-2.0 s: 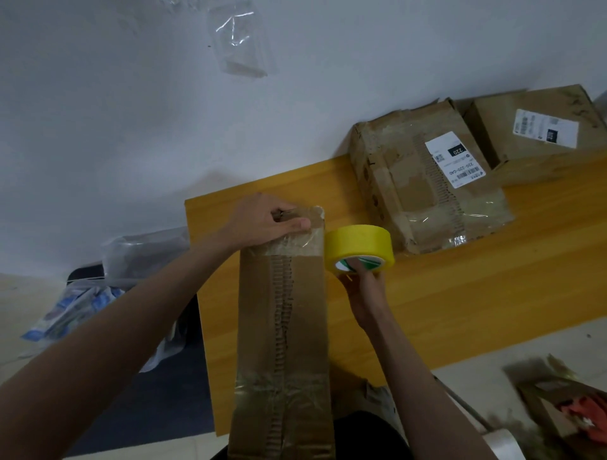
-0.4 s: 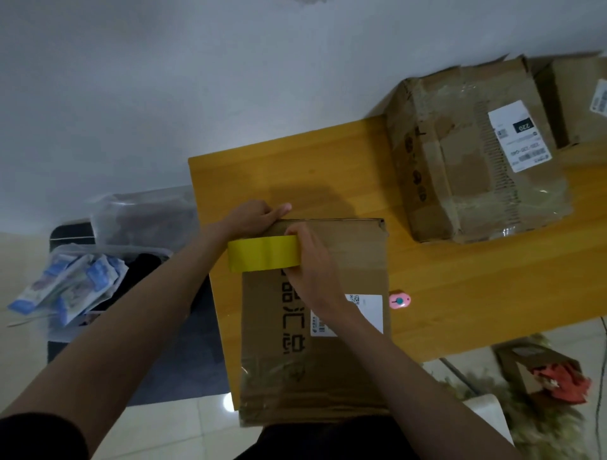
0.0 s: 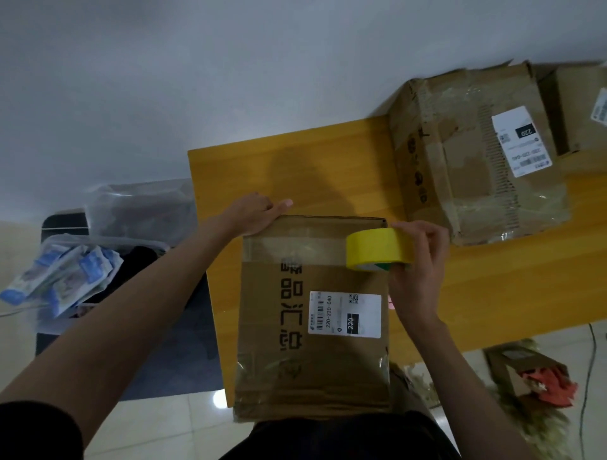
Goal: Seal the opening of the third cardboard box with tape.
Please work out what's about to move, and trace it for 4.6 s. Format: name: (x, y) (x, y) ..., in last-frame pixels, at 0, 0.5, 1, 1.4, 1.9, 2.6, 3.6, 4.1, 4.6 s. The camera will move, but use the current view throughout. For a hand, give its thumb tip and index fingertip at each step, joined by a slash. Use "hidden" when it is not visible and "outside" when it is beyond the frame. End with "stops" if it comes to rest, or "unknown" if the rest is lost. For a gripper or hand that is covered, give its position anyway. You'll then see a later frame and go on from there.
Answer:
yellow tape roll: (379, 248) (382, 253) (380, 240) (381, 240) (378, 242) (377, 235) (456, 254) (435, 271) (401, 269)
left hand: (292, 199)/(261, 223) (260, 202)/(266, 199) (258, 217)/(265, 206) (265, 219)/(264, 208) (292, 224)/(274, 193) (336, 199)/(322, 215) (330, 199)/(320, 215) (326, 214)/(317, 230) (327, 216)/(317, 232)
right hand: (392, 252)/(398, 222) (392, 262)/(403, 239) (395, 228)/(413, 211) (398, 241)/(413, 217) (400, 251)/(408, 222) (391, 238)/(407, 218) (472, 275)/(489, 241) (450, 293)/(462, 260) (410, 281)/(406, 274)

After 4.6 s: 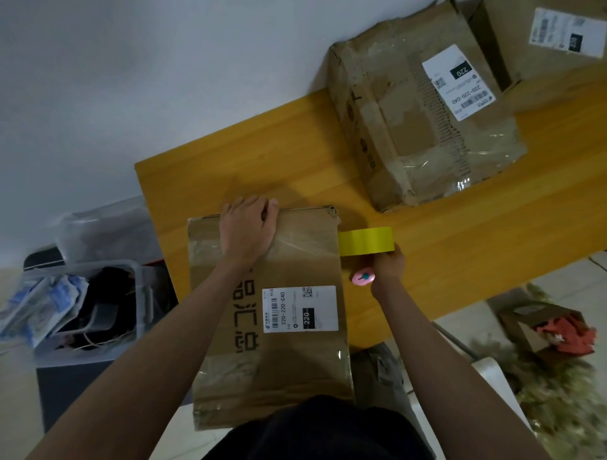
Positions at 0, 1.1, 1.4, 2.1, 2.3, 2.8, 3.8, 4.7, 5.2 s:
cardboard box with black Chinese lettering: (268, 313) (258, 319) (290, 287) (283, 326) (282, 327) (273, 329) (276, 325) stops
yellow tape roll: (366, 241) (353, 239) (348, 169) (262, 203) (268, 197) (388, 210) (351, 219) (351, 218) (335, 223)
small pink cutter: (363, 277) (363, 277) (363, 277) (363, 277) (363, 277) (363, 277) (363, 277) (409, 251) (354, 225)
left hand: (268, 200)/(265, 219) (266, 206)/(246, 223) (230, 159)/(241, 182) (256, 169)/(266, 173) (254, 178)/(259, 166) (286, 172)/(240, 190) (289, 173)/(250, 198) (367, 218)/(347, 214) (345, 199)/(353, 219)
right hand: (378, 251)/(373, 245) (332, 244)/(331, 243) (338, 188)/(348, 171) (260, 222)/(299, 172) (278, 207)/(299, 175) (419, 226)/(411, 180) (352, 265)/(365, 246) (416, 250)/(400, 231) (344, 215)/(346, 210)

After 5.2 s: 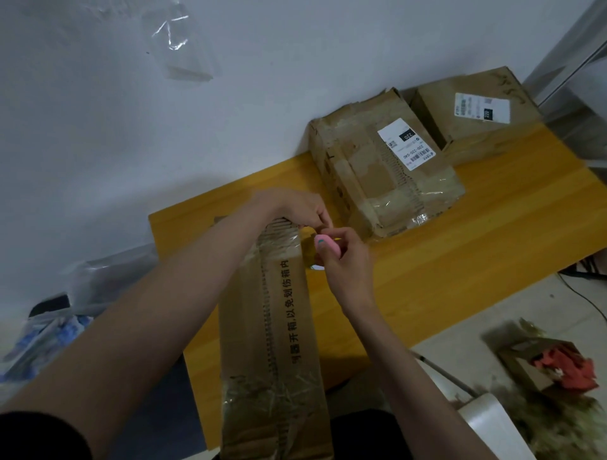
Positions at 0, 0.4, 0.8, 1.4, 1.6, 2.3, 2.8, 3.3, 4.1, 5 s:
cardboard box with black Chinese lettering: (271, 337) (271, 337) (270, 337) (265, 335) (266, 333) (259, 329) (259, 330) (256, 347) stops
yellow tape roll: (321, 256) (320, 255) (336, 247) (328, 253) (327, 253) (321, 260) (338, 240) (349, 211) (351, 200) (363, 196)
small pink cutter: (327, 246) (323, 248) (321, 260) (343, 303) (342, 306) stops
left hand: (323, 230)/(329, 245) (321, 227)/(329, 243) (330, 235)/(331, 242) (333, 238)/(332, 239) (331, 238)/(331, 239) (300, 216)/(283, 202) (304, 220)/(291, 193) (352, 205)/(331, 175) (360, 228)/(343, 172) (362, 216)/(349, 202)
right hand: (320, 239)/(321, 235) (316, 240)/(321, 241) (316, 258)/(318, 257) (344, 304)/(342, 304) (345, 304)/(347, 291) (331, 274)/(326, 244) (336, 263)/(348, 236) (334, 253)/(356, 240) (320, 263)/(358, 250) (324, 257)/(341, 230)

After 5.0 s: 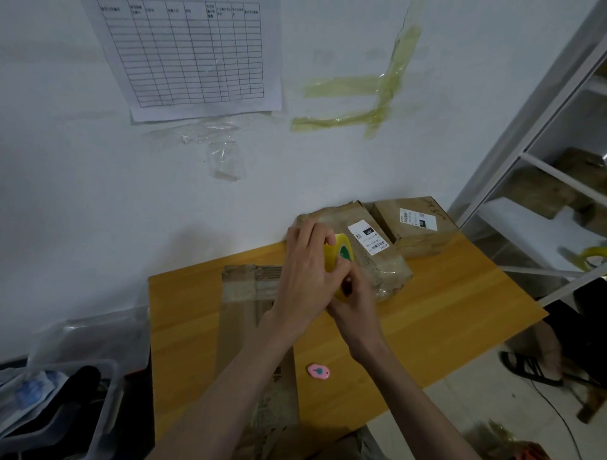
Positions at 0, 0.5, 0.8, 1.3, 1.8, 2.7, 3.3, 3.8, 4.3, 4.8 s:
yellow tape roll: (338, 261) (347, 262) (353, 260) (346, 263) (339, 257) (346, 259) (339, 266) (333, 277) (321, 280) (324, 279)
left hand: (339, 256)/(332, 246) (349, 258)/(343, 247) (356, 254)/(351, 248) (351, 256)/(333, 242) (341, 253)/(320, 244) (340, 247)/(322, 242) (314, 250)/(315, 248) (308, 275)/(305, 275) (309, 264)/(300, 264) (315, 266)/(309, 271)
right hand: (314, 285)/(324, 272) (325, 285)/(337, 277) (333, 284)/(340, 276) (327, 285)/(338, 278) (321, 281)/(332, 276) (326, 287)/(346, 287) (315, 295)/(349, 293) (307, 305)/(337, 304) (307, 300)/(326, 301) (310, 292)/(326, 295)

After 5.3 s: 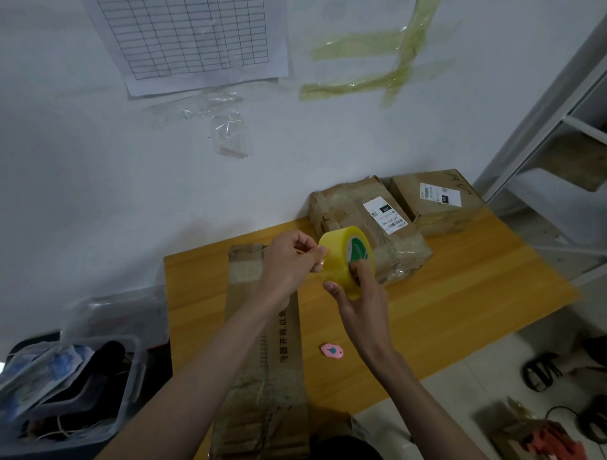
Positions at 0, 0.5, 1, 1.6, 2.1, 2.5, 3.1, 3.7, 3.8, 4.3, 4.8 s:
cardboard box with black Chinese lettering: (262, 351) (262, 351) (262, 351) (269, 341) (270, 334) (248, 339) (216, 355) (211, 356) (213, 358) (284, 328) (307, 323)
yellow tape roll: (346, 260) (370, 269) (380, 332) (378, 326) stops
left hand: (322, 246)/(317, 249) (350, 257)/(332, 241) (332, 254)/(326, 260) (251, 236)/(259, 250) (245, 238)/(249, 253) (238, 234)/(231, 255) (198, 249)/(185, 271) (186, 249)/(177, 274) (195, 248)/(183, 272) (255, 225)/(269, 230) (294, 234)/(295, 229)
right hand: (324, 281)/(343, 280) (345, 288)/(361, 282) (370, 343)/(379, 337) (334, 269)/(345, 258) (262, 229)/(269, 222) (278, 233)/(264, 237) (248, 264)/(243, 261) (256, 263)/(260, 259) (269, 270)/(275, 267) (277, 240)/(290, 250) (318, 237)/(325, 241)

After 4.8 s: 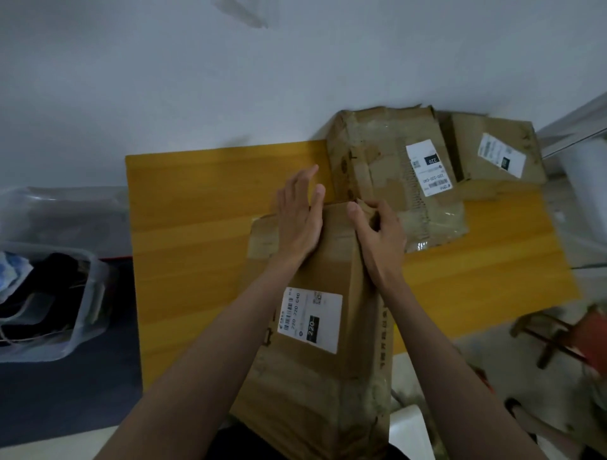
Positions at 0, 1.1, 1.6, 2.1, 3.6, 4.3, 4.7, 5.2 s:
cardboard box with black Chinese lettering: (318, 322) (314, 320) (310, 307) (311, 299) (304, 305) (300, 298) (291, 300) (211, 292)
left hand: (317, 184)/(316, 170) (252, 216)/(237, 206) (364, 314)/(338, 261) (244, 289)/(221, 267) (323, 281)/(293, 238) (280, 282)/(257, 242) (266, 284)/(248, 244) (217, 309)/(134, 250)
right hand: (355, 202)/(358, 202) (369, 202)/(364, 213) (361, 182)/(365, 205) (363, 185)/(369, 211) (358, 178)/(360, 150) (320, 327)/(340, 276) (284, 324)/(302, 268) (234, 300)/(251, 260)

